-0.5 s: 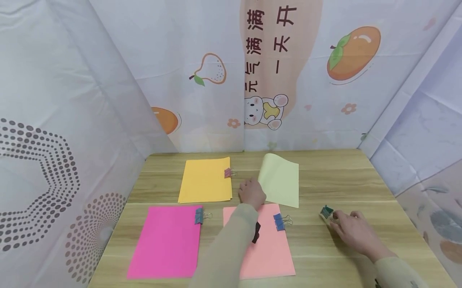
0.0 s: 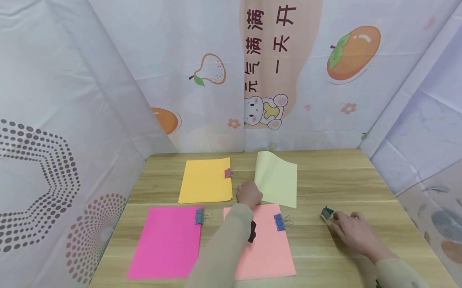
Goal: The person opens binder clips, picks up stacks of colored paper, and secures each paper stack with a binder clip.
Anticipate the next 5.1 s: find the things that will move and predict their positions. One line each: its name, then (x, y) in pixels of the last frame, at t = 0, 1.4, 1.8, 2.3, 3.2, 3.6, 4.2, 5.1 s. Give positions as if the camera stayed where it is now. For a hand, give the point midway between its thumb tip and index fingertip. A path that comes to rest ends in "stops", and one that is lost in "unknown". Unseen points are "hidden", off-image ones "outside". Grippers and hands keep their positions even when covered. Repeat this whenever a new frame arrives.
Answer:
pale green paper stack: (277, 180) (269, 175) (263, 170) (266, 170) (274, 183) (276, 186) (279, 189) (281, 192)
teal binder clip: (327, 213) (323, 211) (322, 209) (320, 207) (313, 201) (312, 197) stops
left hand: (255, 196) (243, 188) (238, 184) (238, 185) (243, 197) (246, 199) (249, 200) (249, 201)
right hand: (333, 225) (329, 221) (328, 220) (327, 218) (320, 213) (318, 208) stops

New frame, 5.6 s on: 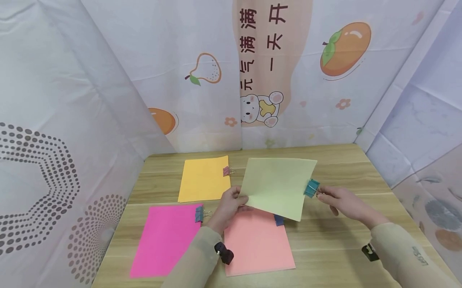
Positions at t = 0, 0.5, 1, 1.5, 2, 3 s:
teal binder clip: (311, 188) (309, 189) (308, 191) (306, 190) (302, 183) hidden
right hand: (319, 200) (316, 198) (316, 200) (313, 198) (316, 185) unknown

